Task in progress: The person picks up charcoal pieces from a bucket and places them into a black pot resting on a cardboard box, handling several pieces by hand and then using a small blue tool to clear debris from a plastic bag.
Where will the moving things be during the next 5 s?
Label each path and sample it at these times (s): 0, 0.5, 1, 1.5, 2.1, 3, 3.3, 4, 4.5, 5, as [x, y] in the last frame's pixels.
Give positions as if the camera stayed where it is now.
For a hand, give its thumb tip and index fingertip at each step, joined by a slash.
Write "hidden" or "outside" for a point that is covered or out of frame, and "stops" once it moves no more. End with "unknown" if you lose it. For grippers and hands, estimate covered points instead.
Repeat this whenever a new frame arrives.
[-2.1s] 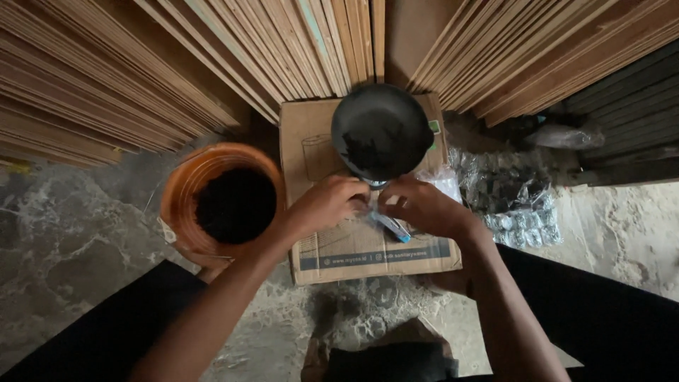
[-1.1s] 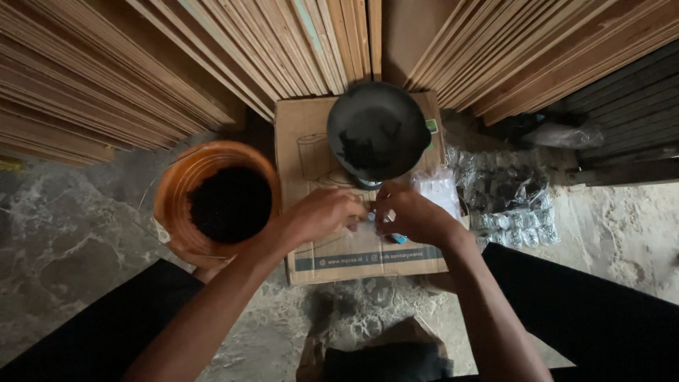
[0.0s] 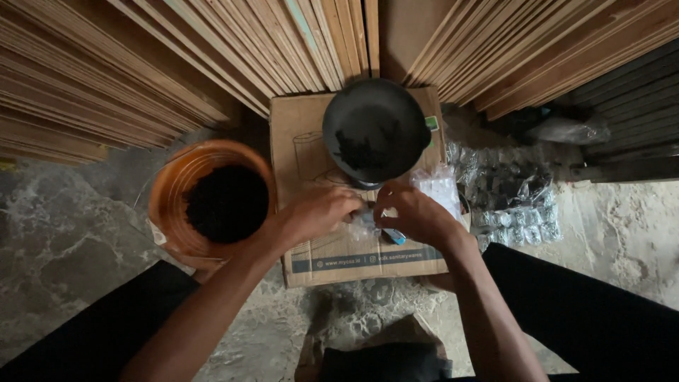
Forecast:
small clear plastic bag: [363, 223] [358, 227] [364, 221] [365, 225] [365, 235] [363, 231] [364, 230] [370, 219] [357, 212] [347, 212]
left hand: [346, 210]/[358, 216] [350, 223]/[354, 221] [350, 212]/[359, 220] [343, 216]/[349, 224] [349, 230]/[354, 236] [353, 229]/[351, 231] [357, 229]/[354, 229] [350, 214]/[366, 217] [345, 211]/[352, 213] [339, 212]/[338, 216]
right hand: [374, 227]/[374, 215] [369, 232]/[367, 223] [377, 230]/[372, 218] [374, 227]/[368, 220] [371, 230]/[366, 224] [374, 234]/[369, 225] [376, 235]/[372, 227] [380, 225]/[376, 214] [379, 179]/[377, 167] [369, 160]/[368, 161]

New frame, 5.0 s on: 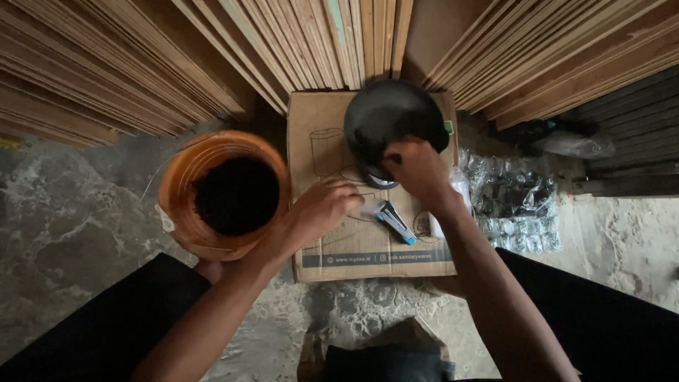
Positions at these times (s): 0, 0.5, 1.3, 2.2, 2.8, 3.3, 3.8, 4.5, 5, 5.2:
right hand: [387, 157]/[385, 159] [379, 207]/[377, 204] [380, 226]/[376, 226] [385, 194]/[382, 193] [387, 157]/[387, 160] [375, 215]/[375, 213] [374, 212]/[379, 215] [381, 166]/[384, 167] [379, 176]/[381, 176] [377, 210]/[372, 207]

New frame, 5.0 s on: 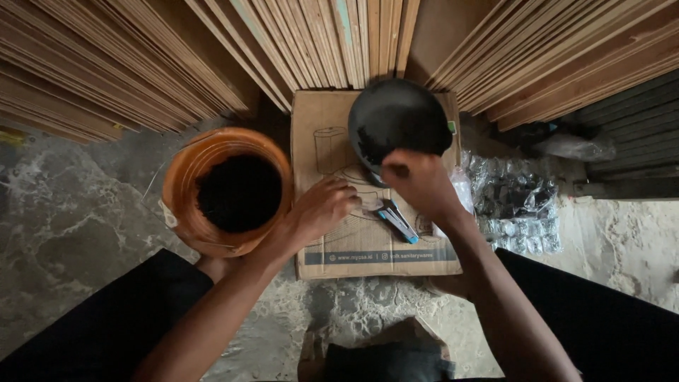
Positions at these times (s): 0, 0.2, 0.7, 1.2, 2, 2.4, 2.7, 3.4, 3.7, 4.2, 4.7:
right hand: [380, 169]/[382, 170] [377, 204]/[373, 200] [376, 207]/[383, 210] [381, 212]/[388, 219] [385, 160]/[382, 155] [390, 156]/[388, 159] [375, 201]/[373, 199] [372, 205]/[377, 209] [375, 214]/[379, 219] [388, 163]/[388, 163] [386, 169]/[387, 160]

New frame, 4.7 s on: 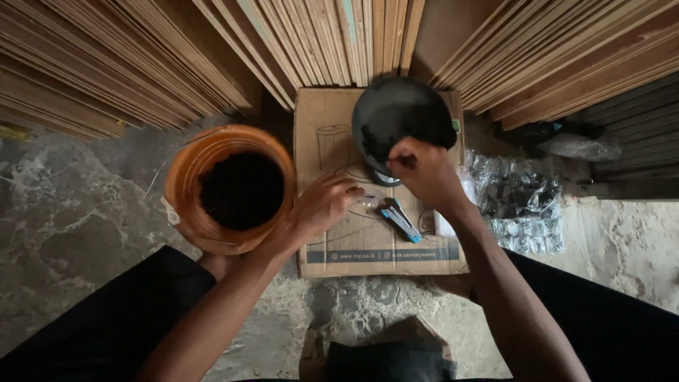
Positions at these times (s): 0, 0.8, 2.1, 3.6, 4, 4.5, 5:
right hand: [388, 166]/[389, 157] [377, 201]/[377, 195] [377, 213]/[374, 213] [377, 204]/[371, 203] [376, 207]/[375, 205] [378, 207]/[377, 210] [374, 158]/[378, 148]

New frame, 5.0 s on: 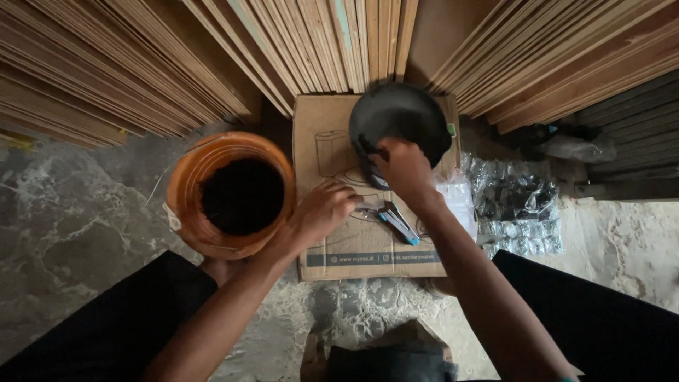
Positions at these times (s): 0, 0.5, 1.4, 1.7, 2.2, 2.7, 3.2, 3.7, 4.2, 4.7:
right hand: [372, 161]/[376, 151] [385, 155]/[386, 149] [372, 205]/[368, 202] [374, 207]/[370, 205] [373, 209]/[374, 209] [375, 207]/[378, 214] [388, 171]/[392, 173] [385, 179]/[382, 169] [369, 208]/[364, 202] [372, 208]/[367, 205]

